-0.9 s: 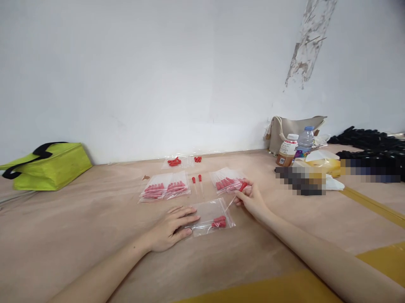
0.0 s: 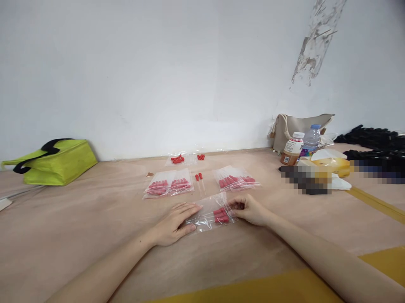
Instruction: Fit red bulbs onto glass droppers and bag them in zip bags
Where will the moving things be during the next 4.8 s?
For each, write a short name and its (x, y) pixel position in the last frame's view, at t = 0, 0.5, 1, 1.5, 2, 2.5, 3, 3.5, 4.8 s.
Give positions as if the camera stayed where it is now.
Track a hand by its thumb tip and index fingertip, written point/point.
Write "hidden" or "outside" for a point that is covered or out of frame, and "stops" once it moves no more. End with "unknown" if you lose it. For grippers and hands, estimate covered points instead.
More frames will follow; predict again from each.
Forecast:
glass dropper with red bulb: (202, 181) (202, 181) (222, 183) (244, 185) (224, 200) (214, 206) hidden hidden hidden
glass dropper with red bulb: (198, 183) (198, 183) (198, 183) (198, 183) (198, 183) (198, 183) (198, 183) (201, 176) (222, 197)
right hand: (228, 214)/(223, 211) (218, 184)/(218, 183) unknown

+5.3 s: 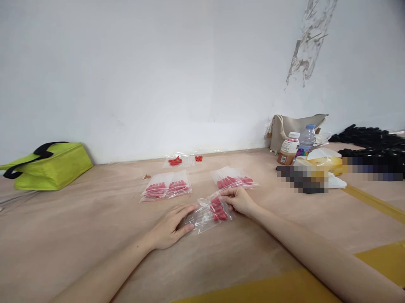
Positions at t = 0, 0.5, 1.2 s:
clear zip bag of droppers: (211, 213) (212, 214) (212, 195)
pile of filled zip bags: (166, 187) (166, 187) (155, 189)
left hand: (193, 226)/(200, 207) (191, 216)/(197, 206) (185, 190)/(183, 189)
right hand: (219, 198)/(217, 200) (221, 196)/(222, 194) (224, 188)/(229, 193)

